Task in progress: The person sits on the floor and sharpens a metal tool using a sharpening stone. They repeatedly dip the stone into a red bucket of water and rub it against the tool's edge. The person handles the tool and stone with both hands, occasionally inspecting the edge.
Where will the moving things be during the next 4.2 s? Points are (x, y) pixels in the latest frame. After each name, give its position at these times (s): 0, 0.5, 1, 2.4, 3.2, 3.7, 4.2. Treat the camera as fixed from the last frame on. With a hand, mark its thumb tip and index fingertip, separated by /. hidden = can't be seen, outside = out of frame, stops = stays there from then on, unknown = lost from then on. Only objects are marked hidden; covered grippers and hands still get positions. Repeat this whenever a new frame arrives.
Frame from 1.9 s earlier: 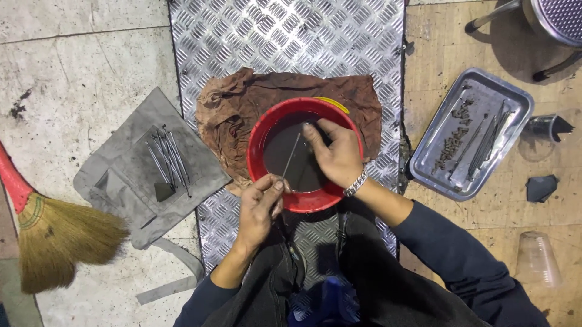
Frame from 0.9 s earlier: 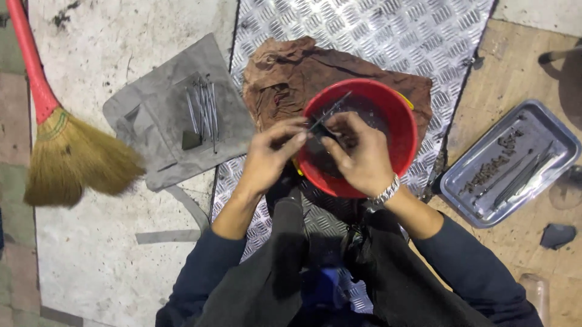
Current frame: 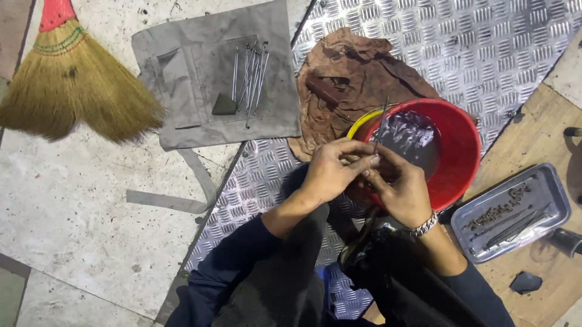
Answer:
thin metal spoke: (380, 130) (427, 151) hidden (411, 131) (403, 129) (408, 128) (400, 130)
dark piece of sandpaper: (224, 105) (234, 93) (403, 145) (424, 152) (429, 150) (430, 153) (427, 150)
left hand: (379, 164)/(377, 152) (239, 90)/(234, 86) (382, 143)/(397, 132) (404, 148)/(404, 136) (405, 149)/(395, 140) (411, 149)/(397, 140) (405, 149)/(392, 143)
right hand: (366, 172)/(373, 148) (422, 178)/(427, 163) (401, 174)/(411, 161) (414, 173)/(400, 179) (408, 175)/(394, 177) (408, 173)/(395, 175) (404, 177)/(391, 180)

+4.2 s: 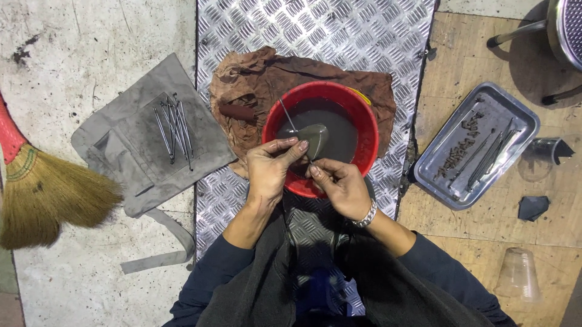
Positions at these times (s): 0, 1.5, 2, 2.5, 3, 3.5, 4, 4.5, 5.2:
thin metal spoke: (295, 130) (311, 163) (321, 149) (331, 134) (340, 119) (338, 113) (336, 107) (332, 117) (323, 118)
dark piece of sandpaper: (312, 140) (306, 126) (293, 85) (332, 59) (340, 90) (342, 78) (348, 94) (336, 80) (328, 75)
left hand: (306, 144)/(299, 142) (295, 136)/(290, 131) (299, 82)/(290, 88) (329, 70)/(322, 64) (331, 95)/(331, 88) (331, 83)/(331, 78) (333, 97)/(333, 88) (321, 88)/(322, 82) (312, 77)/(311, 76)
right hand: (314, 169)/(307, 176) (322, 192)/(316, 195) (308, 179)/(320, 177) outside (348, 153)/(342, 141) (343, 144)/(333, 144) (340, 145)/(331, 145) (339, 152)/(336, 148) (329, 152)/(325, 148)

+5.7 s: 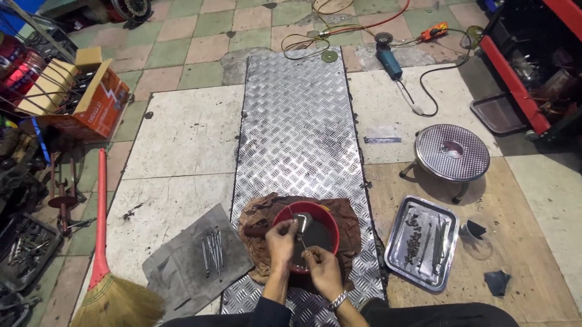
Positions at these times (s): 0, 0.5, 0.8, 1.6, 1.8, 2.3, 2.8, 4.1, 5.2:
left hand: (296, 227)/(295, 222) (301, 225)/(300, 227) (293, 222)/(294, 222) (305, 231)/(306, 230) (292, 221)/(292, 219) (303, 230)/(303, 228) (295, 226)/(297, 225) (290, 219)/(292, 219) (293, 219)/(294, 219)

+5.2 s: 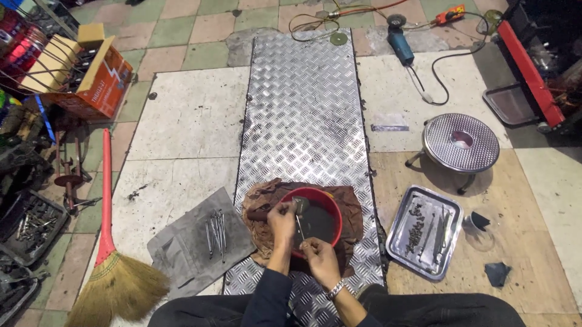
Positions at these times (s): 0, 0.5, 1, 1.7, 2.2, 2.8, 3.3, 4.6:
dark piece of sandpaper: (300, 205) (308, 219) (313, 222) (314, 220) (307, 208) (307, 209) (309, 212) (319, 233)
left hand: (293, 206)/(295, 206) (303, 217)/(302, 216) (307, 220)/(309, 221) (306, 219)/(306, 221) (300, 211)/(301, 208) (303, 211)/(302, 212) (304, 213)/(304, 215) (313, 231)/(311, 232)
right hand: (305, 246)/(300, 248) (311, 241)/(306, 244) (314, 244)/(309, 247) (313, 244)/(309, 247) (311, 242)/(306, 245) (309, 248)/(304, 254) (312, 249)/(308, 255) (316, 255)/(314, 258)

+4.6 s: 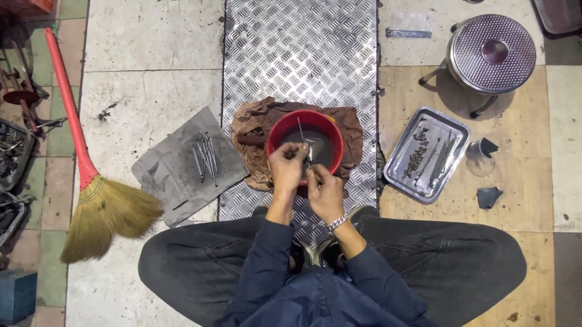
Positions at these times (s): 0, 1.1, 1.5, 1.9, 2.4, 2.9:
thin metal spoke: (303, 142) (301, 154) (297, 154) (297, 152) (306, 137) (296, 145)
dark piece of sandpaper: (314, 150) (302, 128) (300, 127) (300, 127) (314, 143) (303, 138)
left hand: (308, 148)/(306, 148) (294, 128)/(294, 128) (292, 128)/(292, 129) (292, 127)/(292, 128) (309, 142)/(308, 144) (295, 137)/(294, 137)

